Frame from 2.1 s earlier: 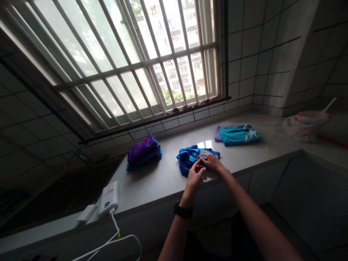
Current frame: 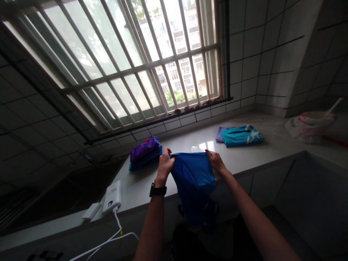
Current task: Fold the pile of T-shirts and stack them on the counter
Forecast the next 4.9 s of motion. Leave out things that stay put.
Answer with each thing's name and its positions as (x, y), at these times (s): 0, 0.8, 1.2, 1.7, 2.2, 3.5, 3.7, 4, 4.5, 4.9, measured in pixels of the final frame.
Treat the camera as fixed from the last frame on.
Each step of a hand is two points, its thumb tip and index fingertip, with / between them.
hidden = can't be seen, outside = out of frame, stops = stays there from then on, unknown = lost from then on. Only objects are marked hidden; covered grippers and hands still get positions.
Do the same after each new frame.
blue marathon T-shirt: (195, 181) (176, 178) (186, 182) (188, 183) (190, 181) (186, 195) (187, 194) (188, 195) (183, 188) (185, 189)
left hand: (177, 157)/(175, 156) (159, 144)/(162, 140) (174, 174)/(168, 169) (185, 170)/(184, 164) (184, 173)/(177, 167) (173, 167)/(177, 166) (168, 174)/(169, 172) (162, 188)/(162, 186) (167, 158)/(169, 151) (179, 172)/(175, 164)
right hand: (205, 149)/(206, 159) (206, 148)/(205, 156) (212, 144)/(209, 149) (218, 149)/(214, 150) (219, 151)/(214, 154) (190, 176)/(193, 173) (193, 165)/(195, 166) (194, 163)/(195, 163) (201, 167)/(196, 161) (208, 165)/(200, 164)

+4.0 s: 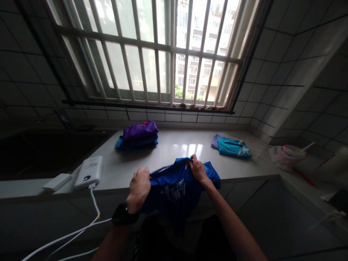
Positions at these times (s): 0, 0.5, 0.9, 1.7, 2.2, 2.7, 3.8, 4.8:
blue marathon T-shirt: (174, 188) (171, 181) (172, 183) (178, 176) (179, 176) (180, 176) (180, 177) (182, 176)
left hand: (149, 175)/(149, 174) (164, 148)/(166, 142) (169, 165)/(166, 156) (170, 156)/(164, 148) stops
right hand: (188, 160)/(188, 160) (193, 166)/(190, 158) (199, 165)/(193, 162) (186, 162)/(184, 156) (192, 154)/(191, 152) (193, 155)/(192, 152) (187, 159)/(188, 154) (231, 153)/(236, 151)

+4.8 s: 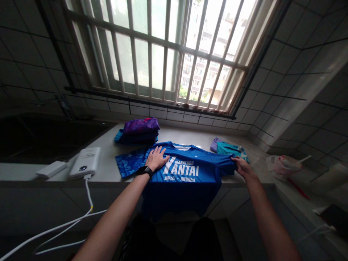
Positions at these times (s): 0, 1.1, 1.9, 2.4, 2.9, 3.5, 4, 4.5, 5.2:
left hand: (169, 156)/(165, 149) (172, 158)/(169, 149) (176, 156)/(172, 149) (176, 156)/(172, 149) (176, 156)/(172, 149) (176, 156)/(173, 149) (176, 156)/(173, 149) (172, 154)/(171, 150) (145, 157)/(140, 154)
right hand: (230, 158)/(235, 157) (187, 156)/(188, 151) (199, 152)/(200, 149) (227, 165)/(232, 167) (212, 142)/(209, 141) (193, 159)/(190, 156) (194, 153)/(191, 152) (194, 154)/(192, 158) (195, 154)/(191, 157)

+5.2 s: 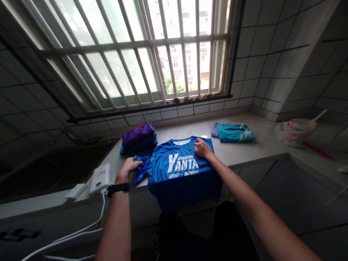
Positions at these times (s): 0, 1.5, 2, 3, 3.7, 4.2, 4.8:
blue marathon T-shirt: (183, 170) (189, 171) (188, 171) (190, 170) (187, 169) (184, 162) (189, 167)
left hand: (147, 161)/(142, 160) (181, 155)/(178, 148) (181, 156)/(178, 149) (182, 152)/(178, 147) (169, 145)/(164, 141) (167, 131)/(166, 126) (161, 185)/(172, 176)
right hand: (196, 145)/(194, 149) (191, 147)/(193, 145) (189, 152)/(189, 147) (190, 140)/(191, 139) (199, 148)/(203, 140) (196, 133)/(197, 130) (219, 174)/(216, 174)

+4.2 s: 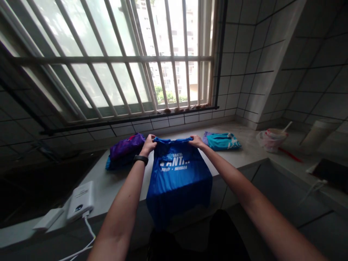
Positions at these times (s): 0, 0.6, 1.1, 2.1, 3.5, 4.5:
blue marathon T-shirt: (177, 174) (183, 179) (183, 172) (183, 174) (177, 168) (181, 169)
left hand: (159, 143)/(158, 137) (153, 201)/(165, 190) (155, 168)/(160, 163) (164, 180)/(163, 170) (166, 172)/(161, 172) (158, 200)/(170, 190)
right hand: (188, 144)/(189, 141) (212, 184)/(209, 185) (206, 157)/(201, 156) (203, 168)/(204, 161) (189, 149)/(190, 143) (203, 188)/(194, 179)

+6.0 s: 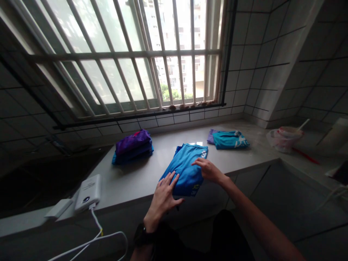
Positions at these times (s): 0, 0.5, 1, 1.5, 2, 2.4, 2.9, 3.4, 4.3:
blue marathon T-shirt: (186, 168) (184, 171) (187, 164) (164, 127) (133, 139) (135, 142) (132, 141) stops
teal T-shirt with white print: (231, 139) (231, 139) (231, 139) (231, 139) (231, 139) (231, 139) (231, 139) (231, 139) (214, 134)
left hand: (179, 194)/(180, 175) (161, 180)/(169, 170) (179, 163)/(169, 158) (157, 120)/(155, 118) (129, 137)/(123, 134) (142, 142)/(142, 138) (169, 145)/(168, 141) (177, 159)/(179, 158) (181, 159)/(182, 156)
right hand: (201, 170)/(189, 166) (197, 177)/(195, 180) (201, 156)/(199, 155) (201, 158)/(201, 156) (201, 157)/(201, 156) (201, 158)/(201, 156) (201, 157)/(200, 156) (203, 153)/(202, 153) (209, 122)/(209, 124)

